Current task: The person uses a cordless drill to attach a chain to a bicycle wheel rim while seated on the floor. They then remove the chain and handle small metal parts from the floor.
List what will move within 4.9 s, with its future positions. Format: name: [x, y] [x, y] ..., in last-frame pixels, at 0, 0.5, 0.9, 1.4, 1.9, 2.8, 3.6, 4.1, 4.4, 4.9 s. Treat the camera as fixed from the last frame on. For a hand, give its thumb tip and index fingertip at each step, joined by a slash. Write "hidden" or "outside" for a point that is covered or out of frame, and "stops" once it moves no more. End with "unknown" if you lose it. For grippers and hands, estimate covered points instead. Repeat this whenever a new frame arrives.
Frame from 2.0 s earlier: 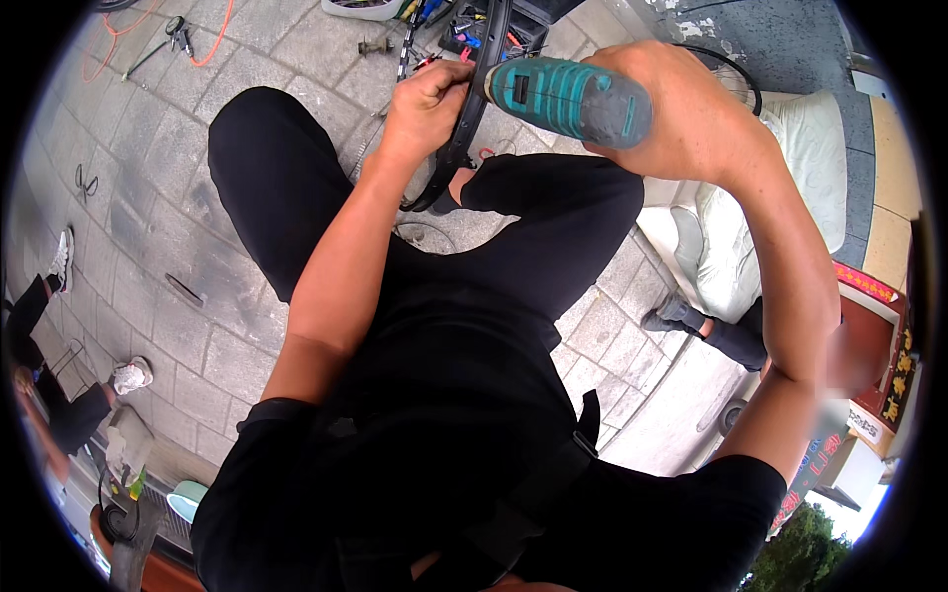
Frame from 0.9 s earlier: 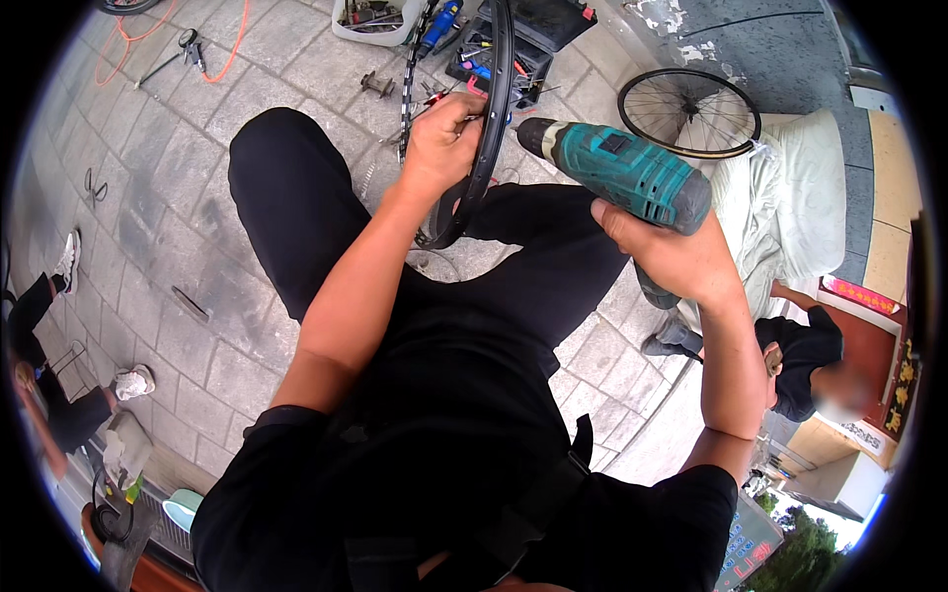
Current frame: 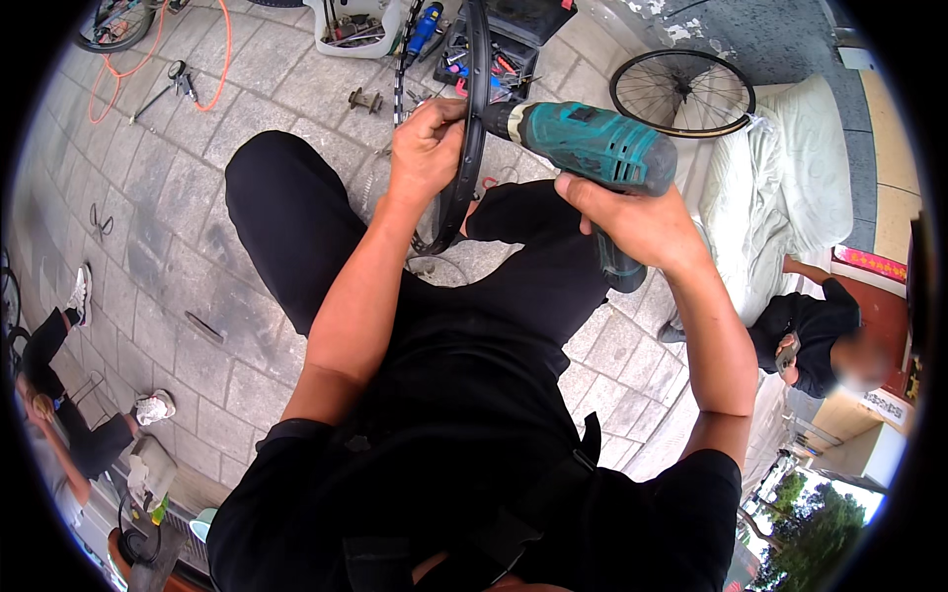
teal cordless drill: [592, 147] [560, 136] [566, 145] [566, 133] [567, 137] [576, 124] [587, 123] [610, 179] [603, 170] [584, 147]
black bicycle rim with white dashes: [444, 118] [442, 113] [441, 109] [441, 107] [440, 108] [440, 103] [436, 102] [446, 138] stops
left hand: [464, 120]/[466, 111] [463, 120]/[466, 112] [469, 123]/[472, 114] [467, 127]/[473, 116] [468, 128]/[473, 119] [458, 117]/[455, 106] [461, 141]/[472, 134] [460, 138]/[467, 128] [465, 138]/[469, 130] [472, 140]/[476, 133]
right hand: [563, 184]/[570, 183] [572, 182]/[579, 164] [569, 188]/[580, 170] [567, 181]/[580, 167] [567, 183]/[581, 168] [577, 165]/[588, 157] [567, 163]/[573, 155] [584, 216]/[578, 193] [586, 210]/[574, 181] [604, 188]/[605, 170]

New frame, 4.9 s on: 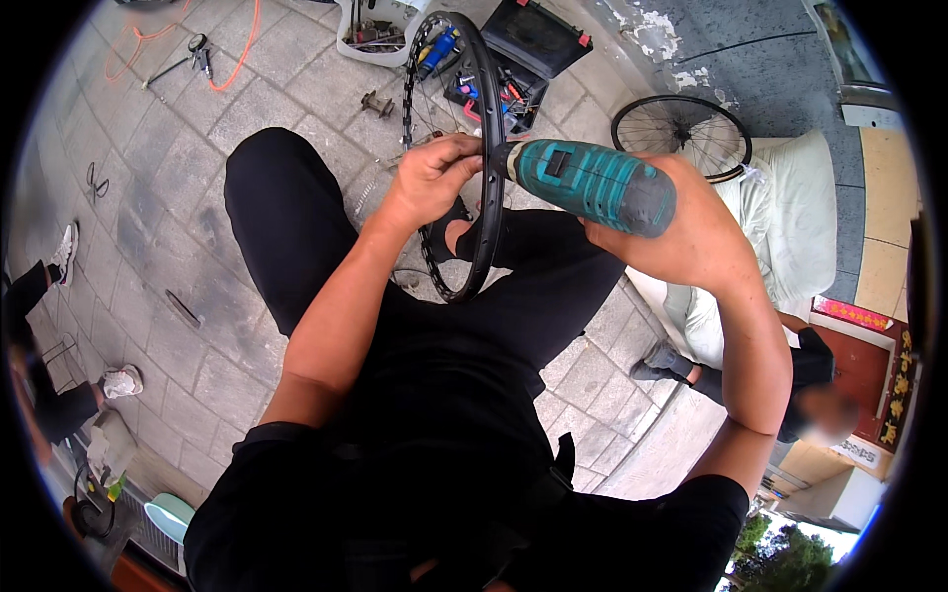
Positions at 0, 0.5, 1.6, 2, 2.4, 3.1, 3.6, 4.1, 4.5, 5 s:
teal cordless drill: [588, 184] [594, 172] [614, 170] [614, 173] [613, 174] [613, 152] [630, 156] [649, 221] hidden hidden
black bicycle rim with white dashes: [455, 155] [452, 154] [445, 153] [445, 153] [444, 154] [451, 147] [452, 146] [448, 150] [443, 144] [435, 148]
left hand: [479, 163]/[483, 156] [485, 165]/[489, 156] [503, 164]/[504, 154] [501, 165]/[501, 154] [501, 163]/[499, 154] [479, 158]/[485, 147] [452, 163]/[470, 148] [431, 152]/[448, 144] [414, 152]/[427, 140] [411, 152]/[414, 149]
right hand: [602, 224]/[604, 207] [603, 220]/[604, 206] [607, 219]/[598, 201] [606, 223]/[596, 202] [605, 223]/[597, 205] [603, 194]/[606, 181] [598, 183]/[602, 179] [631, 228]/[632, 230] [520, 255]/[526, 249] [474, 234]/[481, 225]

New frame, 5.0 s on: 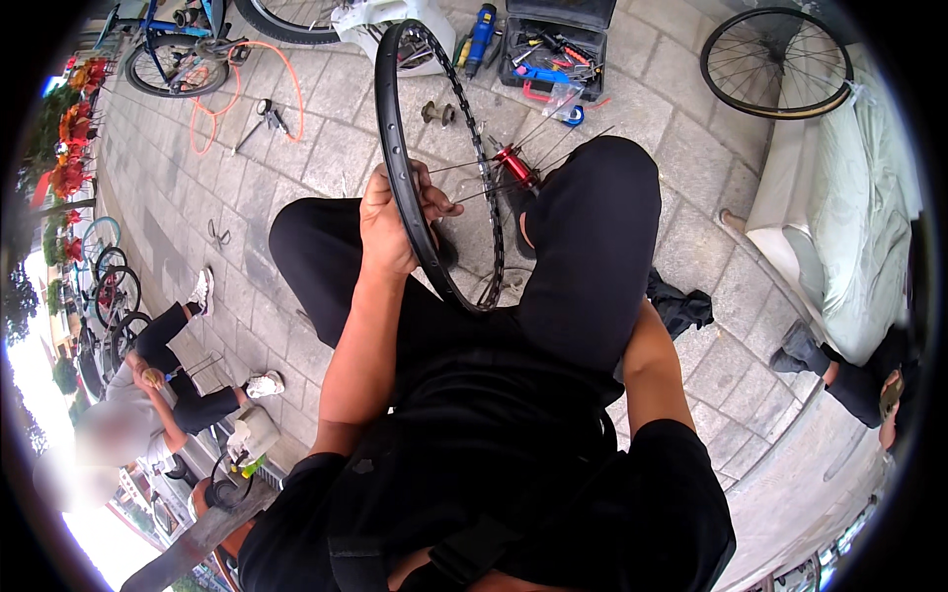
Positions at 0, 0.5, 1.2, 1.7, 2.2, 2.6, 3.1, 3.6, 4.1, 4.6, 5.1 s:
black bicycle rim with white dashes: [438, 166] [442, 178] [426, 185] [399, 192] [391, 198] [381, 188] [376, 178] [386, 184] [373, 183] [395, 193] [391, 207]
red wheel hub with spokes: [515, 166] [515, 166] [532, 161] [531, 147] [538, 144] [534, 126] [550, 127] [563, 111] [470, 67] stops
left hand: [414, 178]/[415, 174] [423, 168]/[424, 153] [385, 174]/[402, 159] [327, 152]/[354, 155] [329, 124]/[346, 126] [302, 116]/[321, 112] [313, 104]/[328, 107] [301, 99]/[326, 96] [290, 99]/[310, 93] [306, 96]/[339, 88] [308, 110]/[328, 108]
right hand: [578, 220]/[587, 209] [685, 115]/[687, 91] [542, 185]/[545, 181] [539, 156]/[548, 142] [546, 148]/[555, 134] [542, 120]/[551, 115] [563, 117]/[563, 129] [572, 108]/[587, 104] [449, 286]/[451, 245] [408, 206]/[415, 177] [397, 213]/[408, 176]

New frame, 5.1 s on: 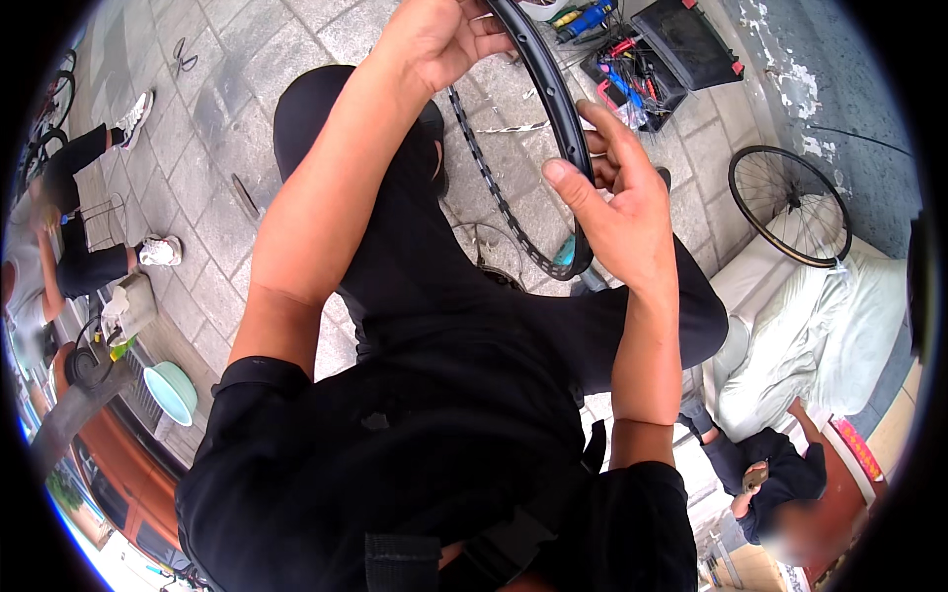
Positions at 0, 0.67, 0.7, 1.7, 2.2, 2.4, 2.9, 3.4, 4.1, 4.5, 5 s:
black bicycle rim with white dashes: [518, 133] [502, 143] [500, 139] [492, 118] [494, 127] [496, 129] [490, 125] [501, 132] [511, 127] [496, 134] [489, 131]
right hand: [559, 154]/[572, 122] [532, 142]/[539, 117] [531, 172]/[544, 135] [518, 223]/[534, 182] [512, 127]/[521, 147] [500, 102]/[518, 135] [526, 213]/[542, 183] [516, 109]/[524, 142] [535, 199]/[539, 182] [510, 117]/[528, 151] [506, 209]/[541, 156]

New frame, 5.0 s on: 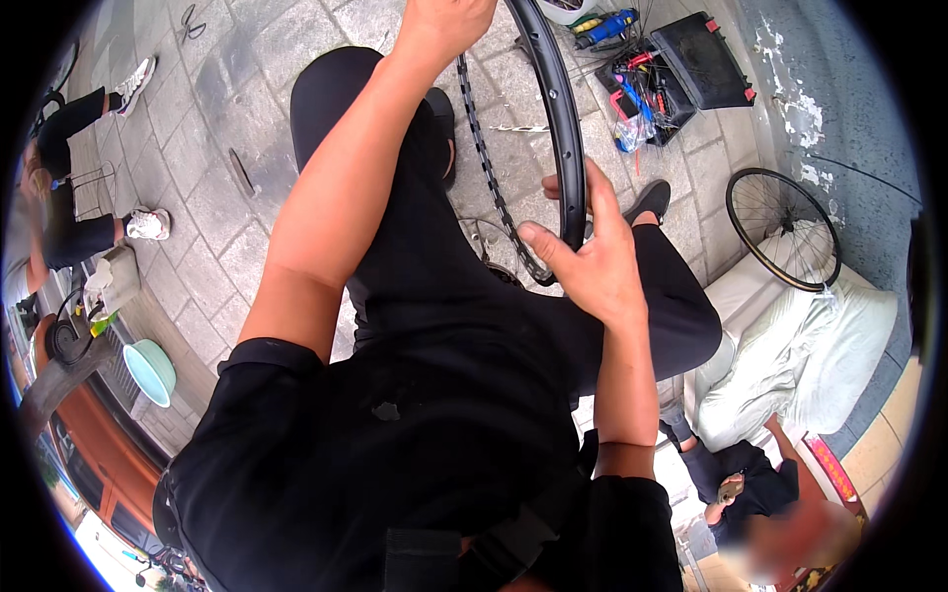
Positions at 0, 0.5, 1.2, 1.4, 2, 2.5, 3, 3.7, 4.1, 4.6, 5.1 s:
black bicycle rim with white dashes: [521, 129] [547, 145] [541, 123] [551, 140] [554, 146] [565, 151] [568, 157] [556, 142] [551, 142] [646, 177] [822, 375]
right hand: [531, 209]/[568, 159] [563, 171]/[579, 161] [565, 233]/[589, 204] [583, 191]/[601, 175] [552, 93]/[570, 74] [583, 170]/[594, 163] [561, 92]/[583, 114] [569, 153]/[576, 142] [560, 200]/[597, 150] [622, 179]/[627, 166] [846, 413]/[841, 389]

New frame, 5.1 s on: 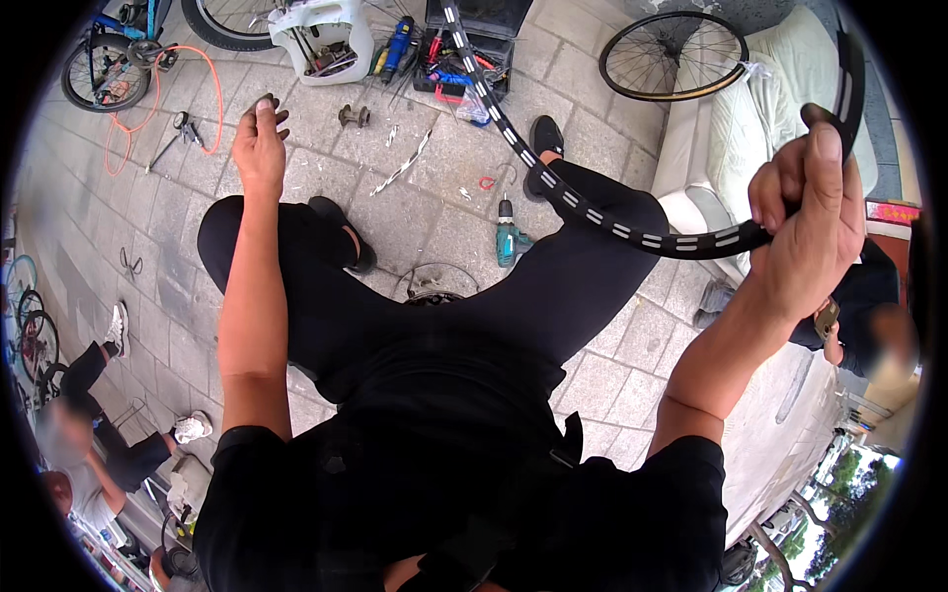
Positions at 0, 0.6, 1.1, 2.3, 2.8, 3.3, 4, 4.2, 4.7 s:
black bicycle rim with white dashes: [659, 89] [673, 96] [652, 157] [586, 116] stops
left hand: [260, 103]/[268, 98] [302, 98]/[301, 93] [222, 116]/[228, 110] [299, 150]/[295, 138] [318, 159]/[317, 136] [328, 153]/[331, 128] [334, 156]/[338, 127] stops
right hand: [792, 98]/[765, 89] [739, 85]/[741, 105] [738, 139]/[744, 141] [479, 257]/[481, 254] [478, 266]/[480, 263] [480, 269]/[477, 264] [476, 273]/[472, 270] [472, 278]/[469, 276] [470, 282]/[467, 279]

